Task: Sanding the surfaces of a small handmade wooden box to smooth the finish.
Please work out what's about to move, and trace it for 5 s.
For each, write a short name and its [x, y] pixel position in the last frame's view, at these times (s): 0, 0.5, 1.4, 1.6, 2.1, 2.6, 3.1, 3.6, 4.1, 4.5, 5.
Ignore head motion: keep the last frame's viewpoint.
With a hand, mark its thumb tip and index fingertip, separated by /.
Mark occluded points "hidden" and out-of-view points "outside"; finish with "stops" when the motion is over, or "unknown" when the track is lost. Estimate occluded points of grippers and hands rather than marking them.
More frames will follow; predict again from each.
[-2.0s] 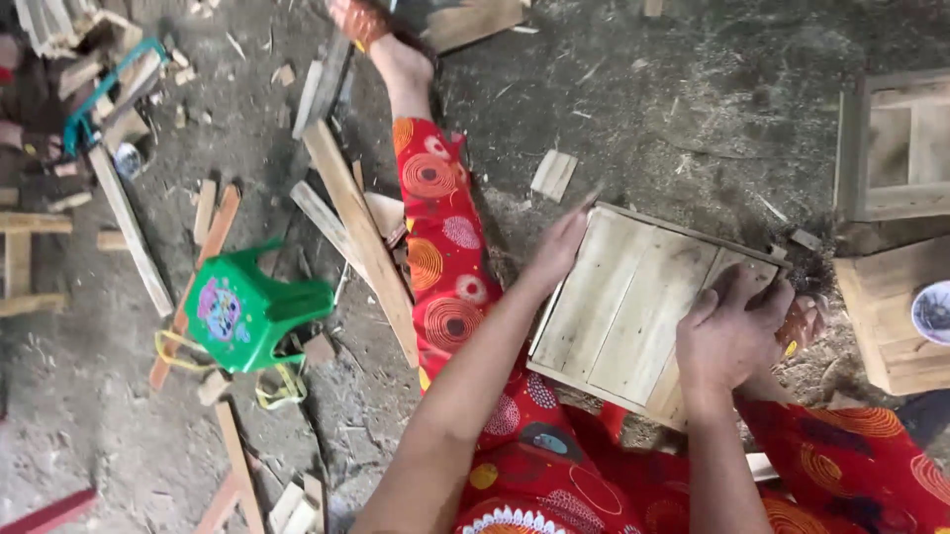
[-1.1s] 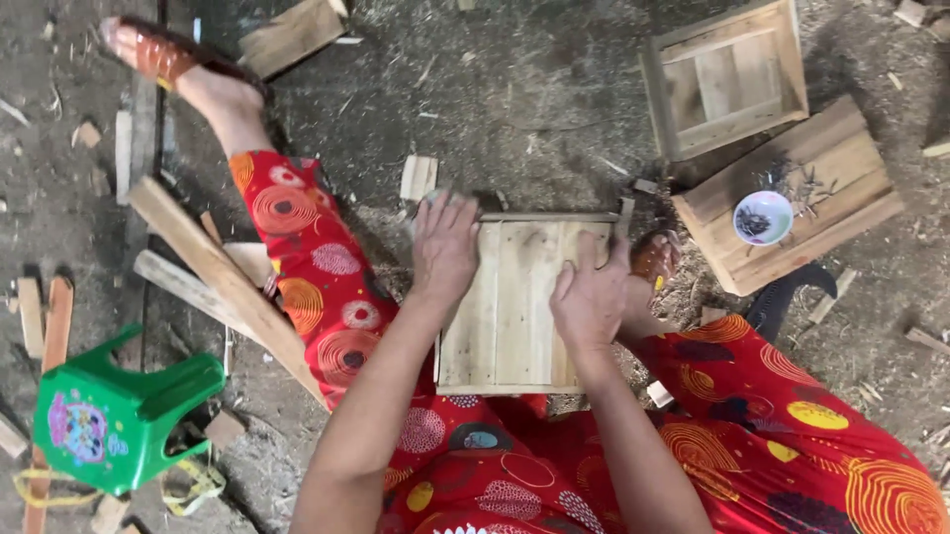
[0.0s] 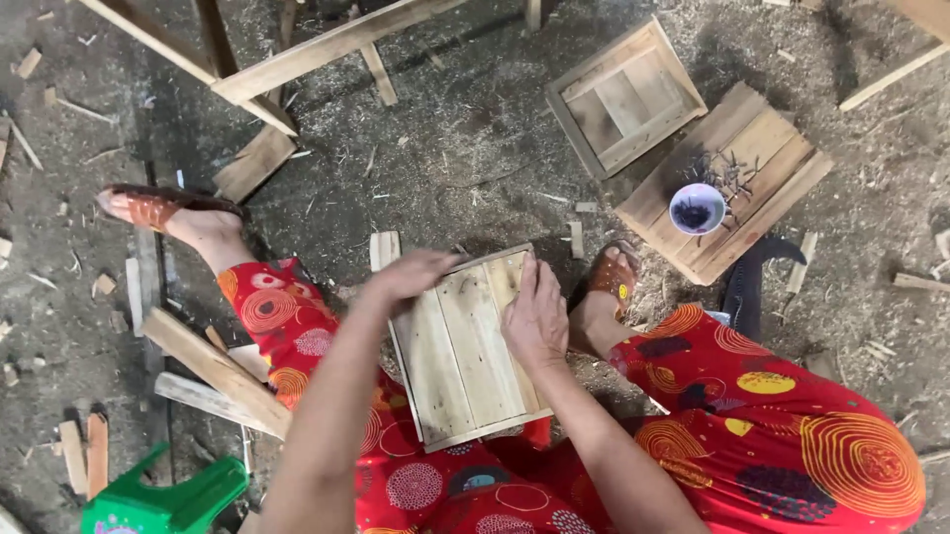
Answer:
small wooden slatted box: [469, 349] [472, 350] [496, 387] [493, 385] [489, 381] [492, 364] [498, 358] [491, 346] stops
folded piece of sandpaper: [457, 255] [369, 289] hidden hidden hidden [407, 286] [418, 299] [414, 268] hidden hidden hidden
left hand: [452, 258]/[459, 269] [366, 295]/[381, 296] [386, 368]/[395, 335] [382, 364]/[390, 333] [382, 356]/[390, 329] [403, 299]/[414, 281] [411, 333]/[428, 311] [408, 285]/[419, 262] [407, 347]/[407, 341] [411, 314]/[418, 312] [419, 328]/[420, 341]
right hand: [519, 300]/[530, 253] [520, 296]/[530, 252] [584, 399]/[589, 349] [575, 388]/[586, 337] [562, 367]/[560, 342] [546, 324]/[575, 290] [497, 329]/[485, 298] [488, 319]/[485, 289] stops

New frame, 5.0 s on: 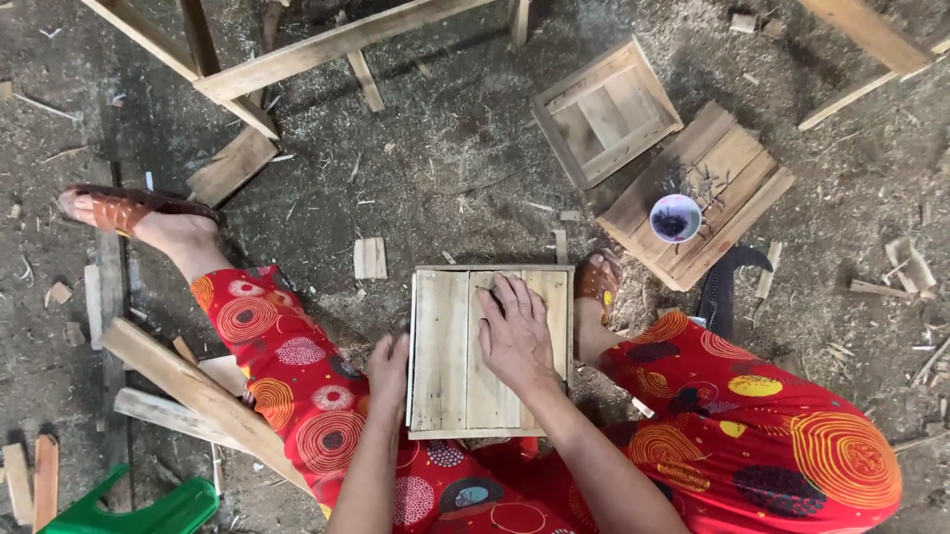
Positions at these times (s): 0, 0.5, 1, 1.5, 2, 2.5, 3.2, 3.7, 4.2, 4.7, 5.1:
folded piece of sandpaper: hidden hidden [414, 260] hidden hidden hidden hidden hidden [400, 316] [402, 284] [401, 320]
left hand: [411, 338]/[411, 351] [401, 402]/[406, 376] [413, 273]/[420, 254] [399, 377]/[412, 361] [409, 290]/[418, 282] [399, 350]/[407, 339] [403, 349]/[412, 352] [398, 359]/[406, 357] [412, 330]/[415, 322] [403, 301]/[411, 292] [402, 335]/[420, 338]

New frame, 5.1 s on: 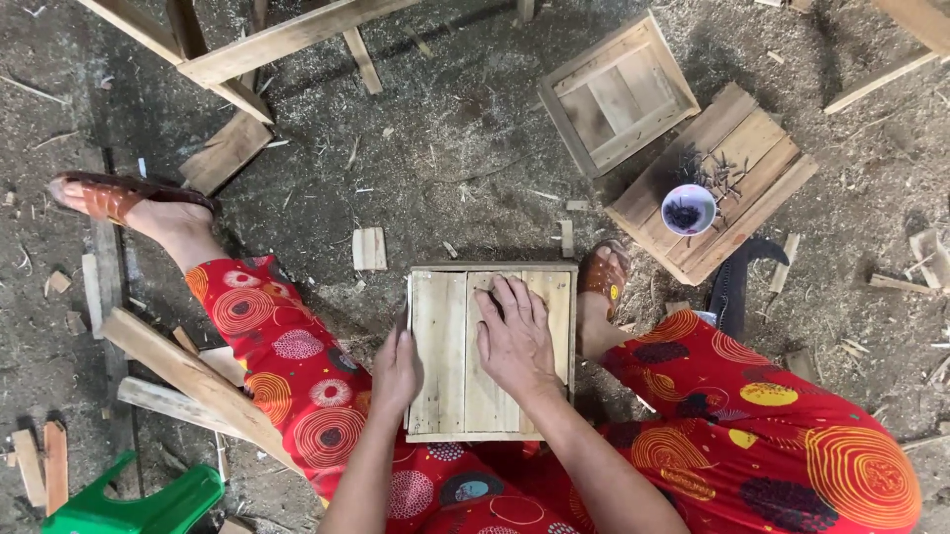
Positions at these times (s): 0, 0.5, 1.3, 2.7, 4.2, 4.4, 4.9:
folded piece of sandpaper: [402, 317] [409, 289] [419, 305] [462, 358] [399, 407] [421, 407] [418, 387]
left hand: [404, 333]/[422, 335] [416, 298]/[412, 271] [425, 322]/[416, 286] [483, 380]/[485, 348] [410, 442]/[397, 406] [432, 433]/[420, 400] [429, 413]/[421, 381]
right hand: [481, 323]/[477, 291] [482, 323]/[478, 290] [485, 321]/[483, 291] [515, 318]/[507, 282] [541, 311]/[537, 282] [539, 310]/[532, 281] [575, 296]/[582, 262]

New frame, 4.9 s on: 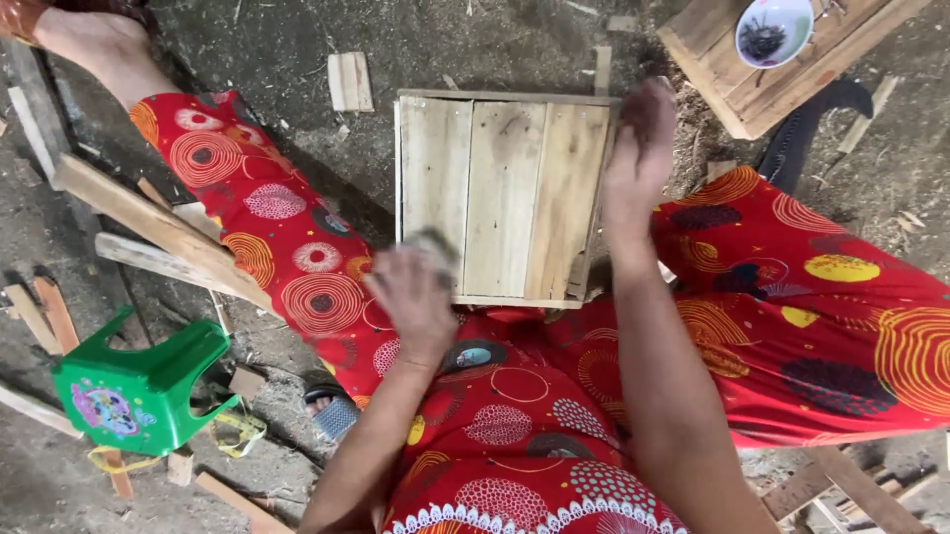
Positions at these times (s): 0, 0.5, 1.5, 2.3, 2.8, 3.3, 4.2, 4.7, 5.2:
small wooden slatted box: [505, 199] [507, 210] [499, 207] [502, 211] [499, 214] [510, 216] [514, 204] [511, 208] [505, 221]
folded piece of sandpaper: [427, 252] hidden hidden hidden [399, 164] [457, 204] [457, 204] [457, 204] [440, 144]
left hand: [441, 279]/[430, 244] [398, 147]/[397, 146] [408, 138]/[424, 142] [397, 232]/[408, 236] [399, 197]/[407, 172] [308, 277]/[326, 255] outside [87, 154]/[42, 95] [472, 191]/[454, 148]
right hand: [623, 130]/[639, 77] [621, 119]/[612, 94] [606, 107]/[600, 83] [610, 120]/[604, 98] [573, 151]/[588, 108] [532, 169]/[517, 129] [526, 156]/[512, 125] [534, 157]/[518, 124] [537, 167]/[518, 138]

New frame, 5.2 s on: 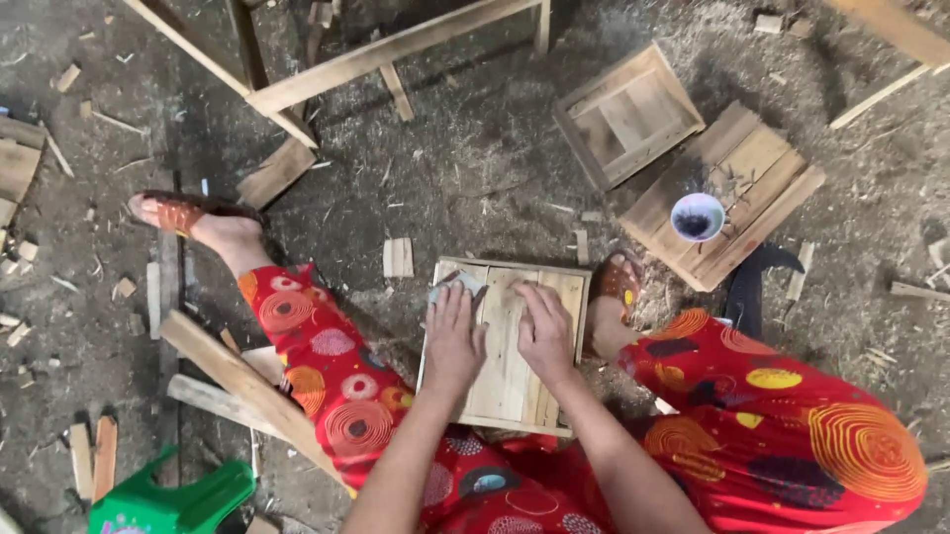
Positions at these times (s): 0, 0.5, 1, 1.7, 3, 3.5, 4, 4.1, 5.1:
folded piece of sandpaper: [459, 289] [465, 274] [470, 260] [491, 259] hidden hidden hidden hidden [431, 309]
left hand: [481, 324]/[469, 292] [568, 275]/[563, 265] [469, 255]/[459, 270] [481, 250]/[483, 259] [429, 276]/[440, 275] [422, 303]/[436, 304] [426, 336]/[435, 335] [431, 289]/[436, 288] [427, 329]/[434, 318]
right hand: [529, 307]/[514, 285] [495, 336]/[490, 311] [497, 325]/[492, 306] [498, 328]/[490, 307] [502, 321]/[493, 304] [504, 315]/[495, 296] [504, 317]/[493, 297] [502, 318]/[492, 300] [500, 320]/[491, 306]

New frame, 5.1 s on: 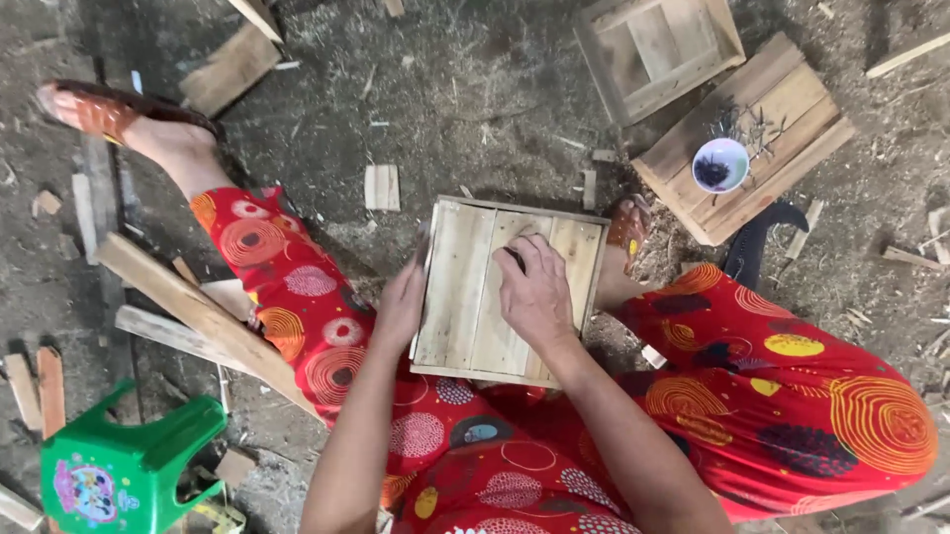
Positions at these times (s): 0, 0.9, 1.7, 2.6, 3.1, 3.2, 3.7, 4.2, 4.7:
small wooden slatted box: [508, 291] [509, 297] [496, 261] [505, 294] [508, 284] [507, 281] [504, 275] [503, 276] [510, 281]
folded piece of sandpaper: [422, 252] hidden [381, 219] [418, 221] [411, 215] [413, 207] [422, 171] [397, 246] [409, 270]
left hand: [418, 276]/[424, 262] [405, 312]/[410, 305] [383, 233]/[387, 230] [419, 268]/[416, 250] [405, 238]/[421, 210] [407, 284]/[422, 260] [407, 186]/[425, 164] [403, 253]/[408, 238] [417, 279]/[417, 253]
right hand: [505, 270]/[494, 254] [595, 249]/[613, 227] [577, 245]/[591, 235] [499, 238]/[494, 202] [508, 232]/[511, 191] stops

